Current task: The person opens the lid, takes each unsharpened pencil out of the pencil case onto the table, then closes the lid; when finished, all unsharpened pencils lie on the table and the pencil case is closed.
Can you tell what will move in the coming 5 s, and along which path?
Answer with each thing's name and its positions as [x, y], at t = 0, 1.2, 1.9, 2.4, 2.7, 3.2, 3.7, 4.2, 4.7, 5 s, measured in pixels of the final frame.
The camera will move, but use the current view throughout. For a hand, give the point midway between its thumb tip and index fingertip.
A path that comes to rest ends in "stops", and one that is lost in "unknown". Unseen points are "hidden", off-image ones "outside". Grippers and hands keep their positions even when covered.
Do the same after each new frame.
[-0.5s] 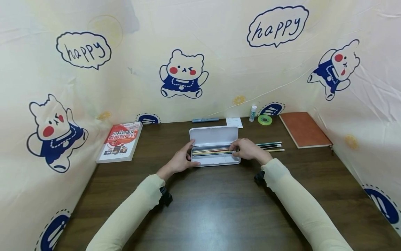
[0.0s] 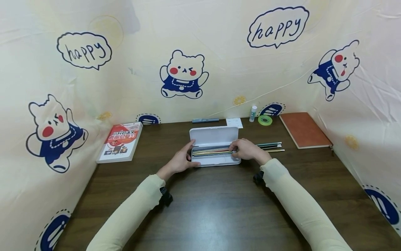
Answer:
red pencil: [214, 151] [214, 151] [214, 151] [218, 150] [226, 148] [246, 145] [260, 150] [261, 153] stops
right hand: [224, 154] [225, 153] [224, 153] [230, 150] [239, 146] [259, 145] [271, 150] [270, 152] [267, 151] [260, 147]

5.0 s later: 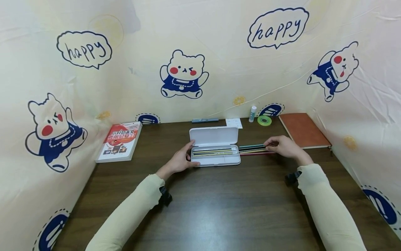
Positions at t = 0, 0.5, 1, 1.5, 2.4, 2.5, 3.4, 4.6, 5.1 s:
yellow pencil: [214, 153] [214, 153] [214, 153] [214, 153] [214, 151] [216, 150] [239, 148] [261, 154] [263, 154]
right hand: [259, 147] [240, 147] [227, 151] [224, 154] [226, 153] [227, 152] [253, 146] [272, 153] [270, 152]

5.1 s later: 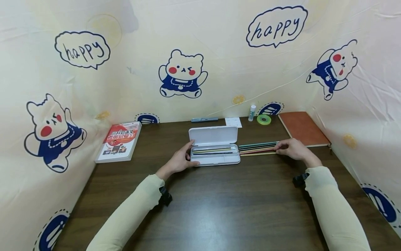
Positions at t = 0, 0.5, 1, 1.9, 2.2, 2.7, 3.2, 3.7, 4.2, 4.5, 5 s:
pale blue pencil: [213, 152] [213, 152] [213, 152] [213, 152] [212, 152] [213, 152] [213, 151] [221, 149] [237, 149] [246, 150] [259, 152]
right hand: [269, 151] [259, 146] [243, 145] [225, 152] [223, 153] [224, 154] [225, 152] [235, 148] [250, 148] [258, 150] [270, 152]

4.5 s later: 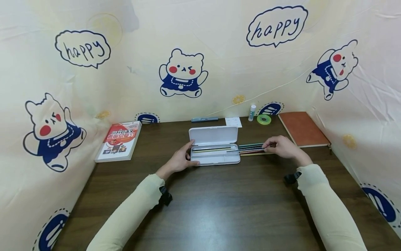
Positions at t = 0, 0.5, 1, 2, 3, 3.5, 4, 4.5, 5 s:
pale blue pencil: [246, 150] [259, 152] [260, 154] stops
right hand: [258, 149] [270, 152] [270, 154] [259, 147] [228, 150] stops

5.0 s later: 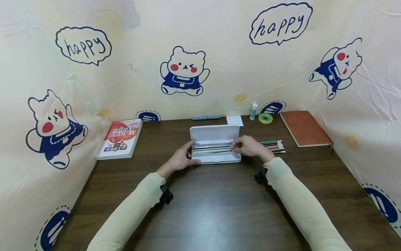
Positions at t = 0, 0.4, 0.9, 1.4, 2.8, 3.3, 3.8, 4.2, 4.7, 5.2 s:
dark green pencil: [215, 147] [222, 147] [239, 148] [256, 150] [265, 154] stops
right hand: [227, 150] [234, 148] [252, 146] [269, 149] [266, 148] [247, 146] [231, 148] [226, 149] [224, 152] [225, 153]

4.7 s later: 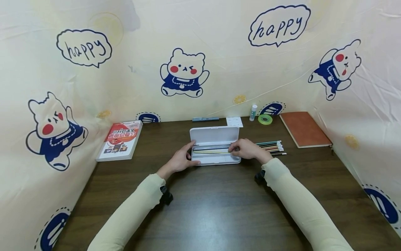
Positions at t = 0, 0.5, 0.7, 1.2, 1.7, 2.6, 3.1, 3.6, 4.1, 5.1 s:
yellow pencil: [213, 152] [213, 154] [213, 154] [215, 152] [228, 148] [260, 149] [265, 157] stops
right hand: [224, 153] [224, 154] [224, 154] [226, 151] [240, 147] [272, 151] [276, 155] [273, 155] [264, 150] [230, 149]

